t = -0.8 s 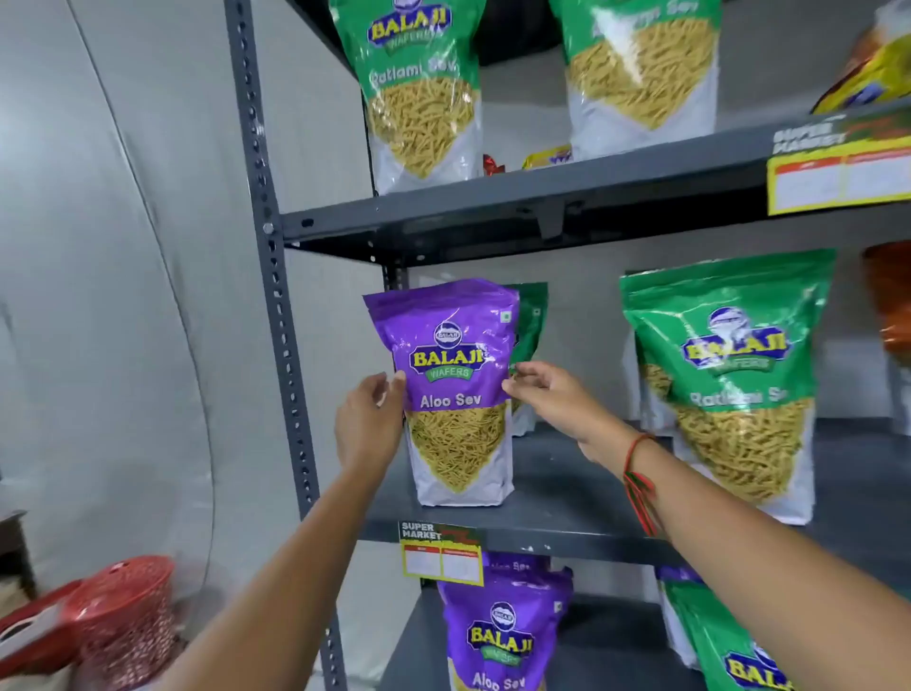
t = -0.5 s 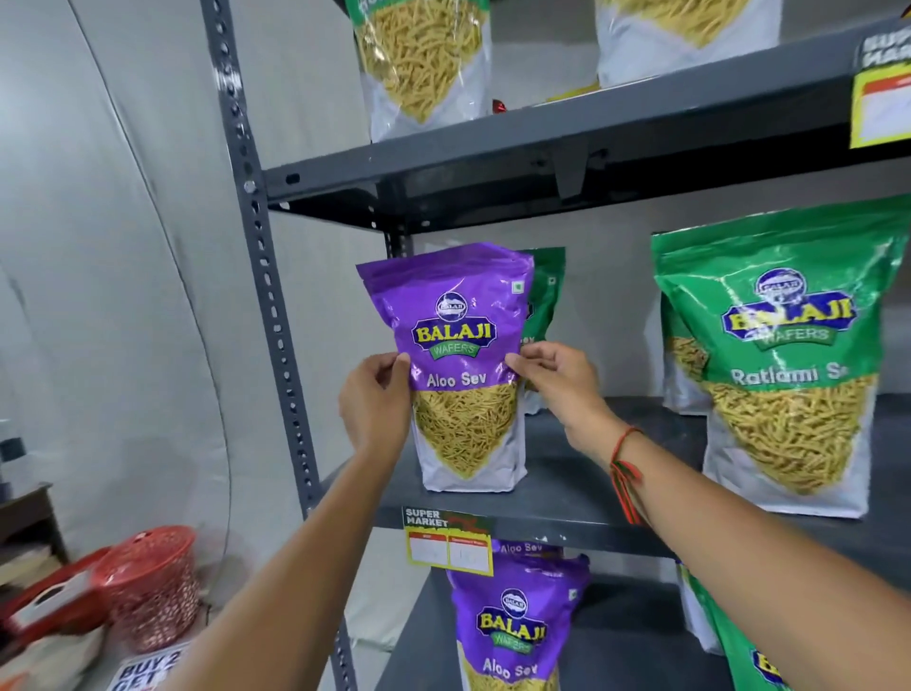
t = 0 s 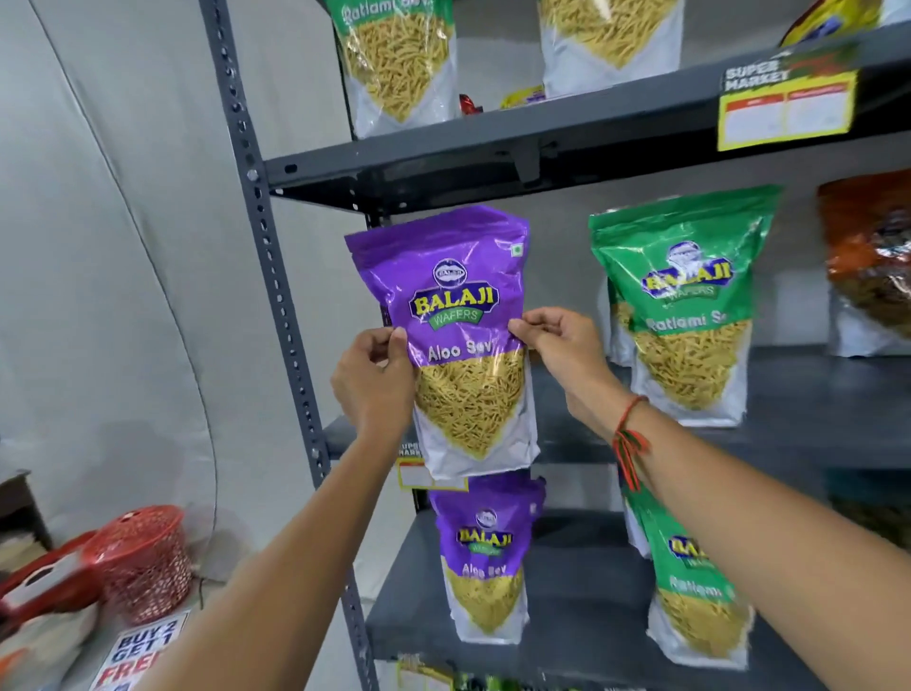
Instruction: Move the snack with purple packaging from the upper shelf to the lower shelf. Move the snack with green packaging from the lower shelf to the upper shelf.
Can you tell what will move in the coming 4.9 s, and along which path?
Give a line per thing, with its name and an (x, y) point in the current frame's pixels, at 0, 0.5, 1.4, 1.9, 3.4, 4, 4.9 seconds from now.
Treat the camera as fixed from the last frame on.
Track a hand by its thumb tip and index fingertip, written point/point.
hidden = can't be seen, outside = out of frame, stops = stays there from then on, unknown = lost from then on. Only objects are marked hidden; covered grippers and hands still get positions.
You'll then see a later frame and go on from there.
purple Aloo Sev snack bag: (458, 343) (545, 554) (575, 569) (569, 554) stops
green Ratlami Sev snack bag: (690, 577) (690, 577) (690, 577) (690, 577) (509, 343) (482, 334) (447, 332)
left hand: (394, 327)/(398, 332) (475, 536)/(480, 543) (529, 585)/(525, 586) (650, 574)/(641, 571) (449, 347)/(452, 353) (433, 322)/(435, 332) (450, 418)/(424, 385)
right hand: (510, 324)/(515, 326) (597, 513)/(601, 513) (593, 563)/(592, 557) (750, 582)/(749, 584) (579, 343)/(578, 342) (532, 331)/(530, 331) (462, 414)/(469, 374)

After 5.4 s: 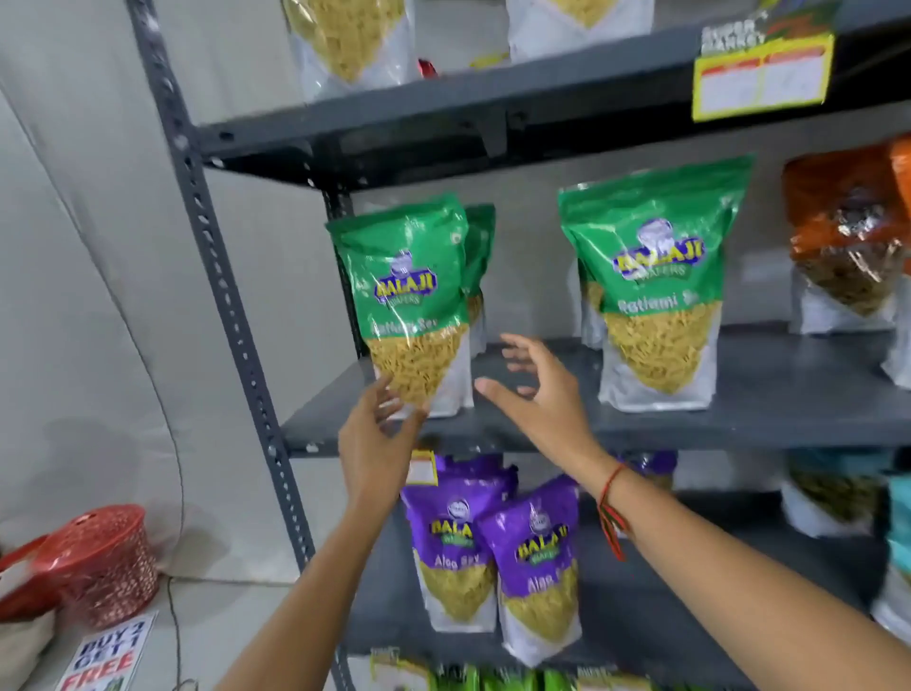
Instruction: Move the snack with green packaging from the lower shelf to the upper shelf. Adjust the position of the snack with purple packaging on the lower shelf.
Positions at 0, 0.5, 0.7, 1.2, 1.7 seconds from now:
purple Aloo Sev snack bag: (537, 568) (537, 568) (546, 556) (612, 547) (685, 542)
left hand: (427, 406)/(394, 376) (539, 643)/(500, 603) (551, 648)/(504, 614) (602, 627)/(562, 594) (669, 626)/(629, 584)
right hand: (479, 384)/(500, 343) (606, 593)/(610, 554) (587, 645)/(577, 584) (638, 630)/(642, 599) (711, 633)/(714, 603)

